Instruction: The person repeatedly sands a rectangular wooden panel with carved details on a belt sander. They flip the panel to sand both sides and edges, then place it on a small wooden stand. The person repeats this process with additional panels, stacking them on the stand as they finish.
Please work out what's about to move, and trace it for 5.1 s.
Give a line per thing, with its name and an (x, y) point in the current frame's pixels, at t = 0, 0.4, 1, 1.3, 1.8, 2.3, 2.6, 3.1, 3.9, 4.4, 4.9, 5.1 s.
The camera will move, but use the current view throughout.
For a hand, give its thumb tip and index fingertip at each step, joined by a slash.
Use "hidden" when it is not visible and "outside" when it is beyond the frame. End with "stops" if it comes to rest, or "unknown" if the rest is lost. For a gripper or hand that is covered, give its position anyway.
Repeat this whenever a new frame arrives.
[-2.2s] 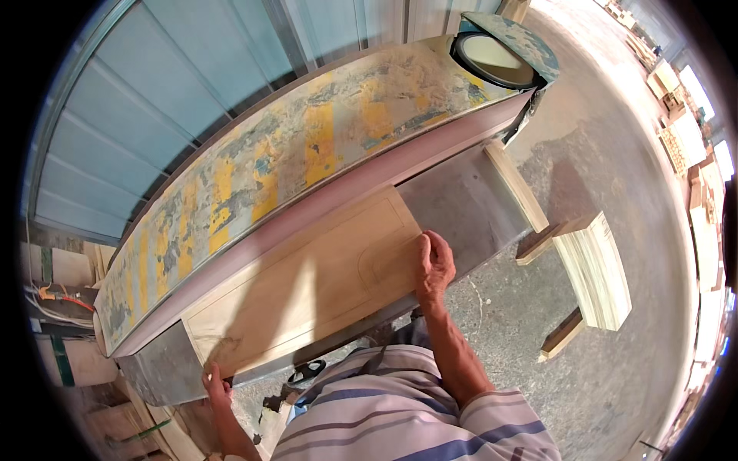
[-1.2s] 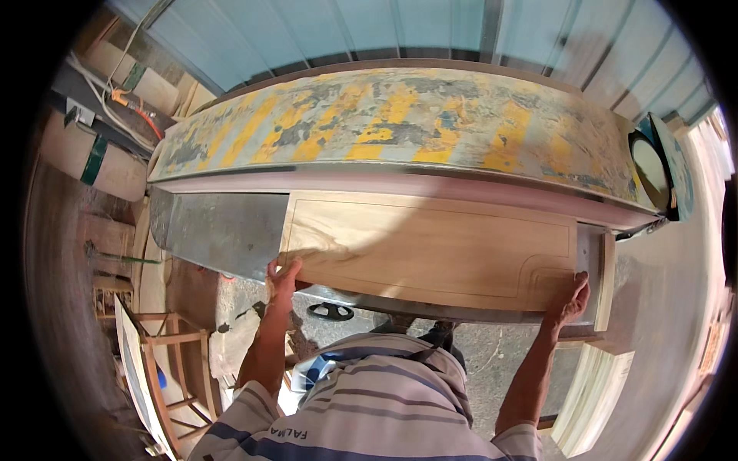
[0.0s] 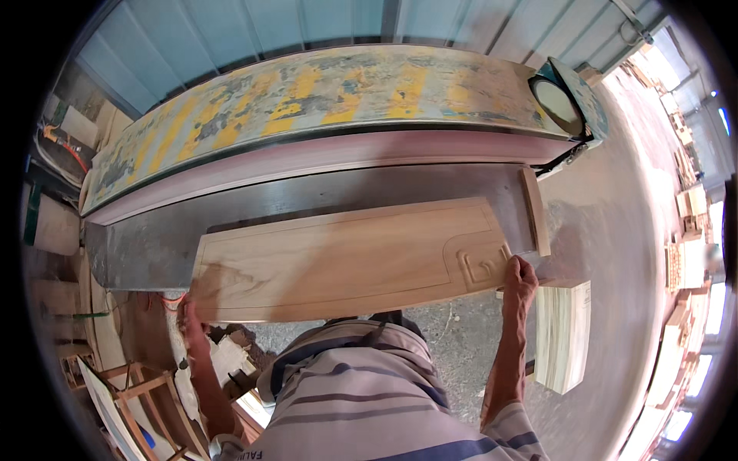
carved rectangular wooden panel: (352, 260) (359, 252) (331, 242) (316, 238) (346, 240) (350, 240) (350, 231) (352, 217) (339, 216) (355, 217) (372, 212) (354, 214)
left hand: (190, 301)/(193, 301) (150, 282)/(159, 269) (187, 277)/(167, 259) (188, 270)/(173, 257) (217, 245)/(200, 246) (223, 294)/(213, 291) (224, 283)/(211, 280) (221, 263)/(208, 263) (204, 267)/(188, 268) (238, 262)/(219, 265) (234, 259)/(219, 263) (212, 263)/(199, 265)
right hand: (515, 259)/(512, 258) (525, 237)/(525, 223) (490, 225)/(501, 203) (487, 217)/(494, 203) (489, 214)/(496, 222) (501, 232)/(503, 228) (503, 225)/(499, 224) (501, 214)/(497, 214) (477, 218)/(474, 215) (517, 209)/(507, 212) (520, 209)/(508, 212) (496, 214)/(485, 217)

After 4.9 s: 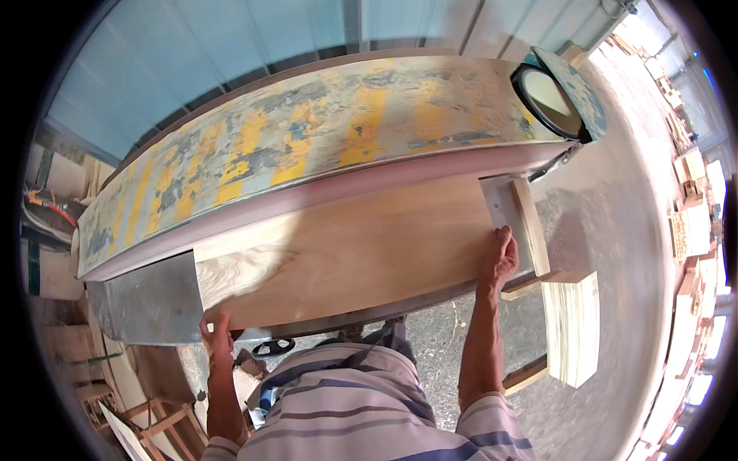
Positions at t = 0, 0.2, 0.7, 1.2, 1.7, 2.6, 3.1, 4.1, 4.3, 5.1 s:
carved rectangular wooden panel: (348, 254) (331, 256) (336, 254) (332, 261) (347, 256) (323, 263) (321, 305) (342, 280) (342, 280) (300, 310)
left hand: (224, 312)/(211, 314) (205, 316)/(194, 316) (207, 316)/(199, 316) (218, 316)/(203, 317) (219, 314)/(209, 313) (209, 312)/(199, 311) (193, 351)/(194, 355) (165, 303)/(173, 294) (166, 303)/(174, 301) (147, 329)/(157, 308)
right hand: (508, 229)/(497, 231) (482, 238)/(472, 240) (484, 234)/(477, 238) (501, 232)/(490, 233) (507, 229)/(494, 232) (486, 237)/(475, 239) (459, 291)/(462, 283) (516, 244)/(499, 232) (517, 244)/(501, 232) (567, 251)/(558, 231)

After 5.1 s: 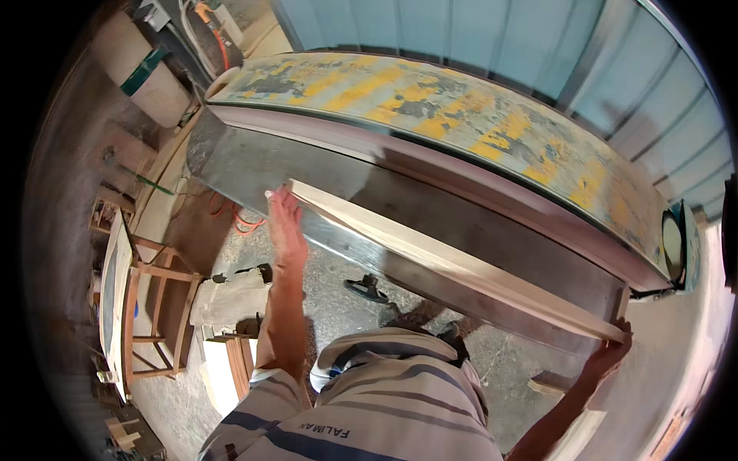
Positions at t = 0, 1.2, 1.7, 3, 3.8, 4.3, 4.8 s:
carved rectangular wooden panel: (455, 267) (462, 269) (470, 276) (466, 248) (477, 251) stops
left hand: (268, 194)/(283, 187) (311, 222)/(305, 196) (332, 215)/(327, 212) (313, 219)/(300, 214) (340, 228)/(321, 220) (343, 231)/(323, 222) (332, 227)/(316, 221)
right hand: (628, 337)/(627, 322) (571, 328)/(574, 316) (577, 327)/(575, 332) (571, 307)/(569, 303) (594, 312)/(580, 312) (596, 316)/(586, 314) (589, 312)/(581, 310)

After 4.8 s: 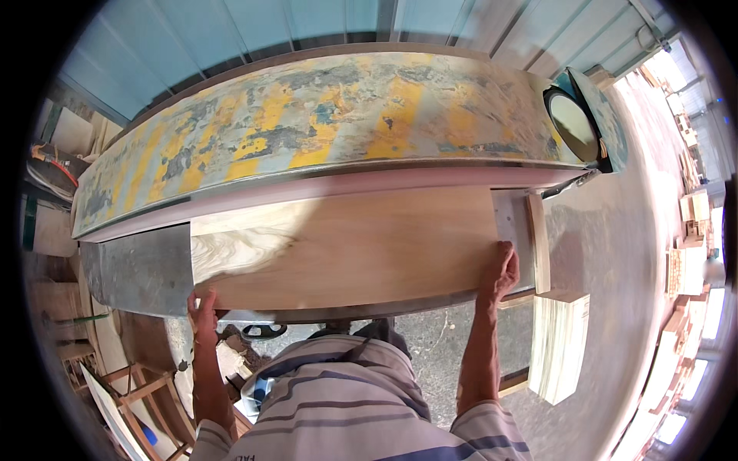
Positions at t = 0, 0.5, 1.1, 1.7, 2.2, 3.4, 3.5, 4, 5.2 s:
carved rectangular wooden panel: (348, 250) (349, 253) (342, 248) (306, 274) (311, 292) (307, 278) (319, 282) (360, 308) (376, 354)
left hand: (212, 291)/(201, 289) (229, 292)/(214, 292) (221, 290)/(206, 286) (185, 311)/(180, 308) (169, 309)/(181, 303) (168, 278)/(173, 270) (159, 290)/(172, 279) (184, 337)/(206, 312) (271, 382)/(284, 352)
right hand: (509, 248)/(500, 246) (529, 245)/(519, 243) (521, 244)/(510, 244) (464, 269)/(459, 267) (450, 260)/(454, 251) (546, 243)/(528, 236) (542, 251)/(525, 243) (543, 271)/(513, 264) (520, 374)/(509, 358)

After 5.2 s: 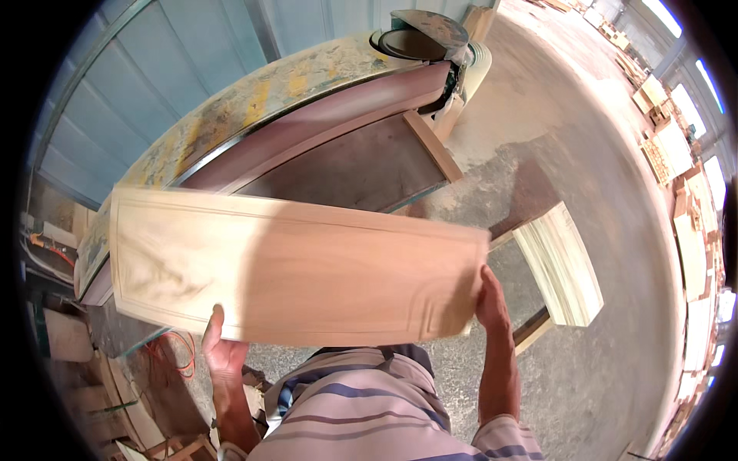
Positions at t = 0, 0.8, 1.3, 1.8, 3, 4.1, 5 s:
carved rectangular wooden panel: (297, 271) (440, 272) (426, 253) (430, 252) (425, 237) (430, 246) (425, 240)
left hand: (213, 312)/(227, 292) (410, 249)/(400, 250) (395, 252)/(356, 230) (393, 234)/(354, 218) (390, 216)/(343, 207) (397, 226)/(350, 210) (391, 215)/(346, 203)
right hand: (485, 270)/(470, 263) (541, 352)/(527, 344) (528, 350)/(513, 342) (523, 343)/(508, 334) (517, 330)/(502, 323) (518, 338)/(507, 329) (516, 330)/(502, 323)

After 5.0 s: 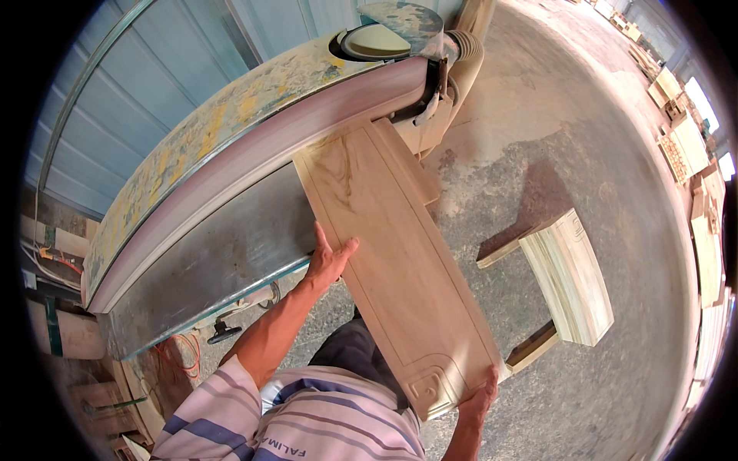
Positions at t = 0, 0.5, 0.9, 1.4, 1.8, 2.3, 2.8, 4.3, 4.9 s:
carved rectangular wooden panel: (397, 267) (396, 265) (400, 264) (402, 278) (438, 337) (446, 310) (494, 363) (509, 362) (439, 299)
left hand: (357, 242)/(316, 226) (358, 243)/(317, 229) (349, 242)/(319, 223) (342, 226)/(332, 211) (359, 292)/(359, 272) (361, 235)/(370, 229) (442, 348)/(451, 335) (470, 367)/(478, 353) (369, 281)/(387, 261)
right hand: (497, 368)/(486, 357) (496, 368)/(487, 357) (489, 367)/(480, 355) (474, 352)/(464, 345) (497, 394)/(486, 388) (502, 399)/(491, 390) (558, 411)/(557, 381) (553, 428)/(554, 406) (531, 422)/(524, 405)

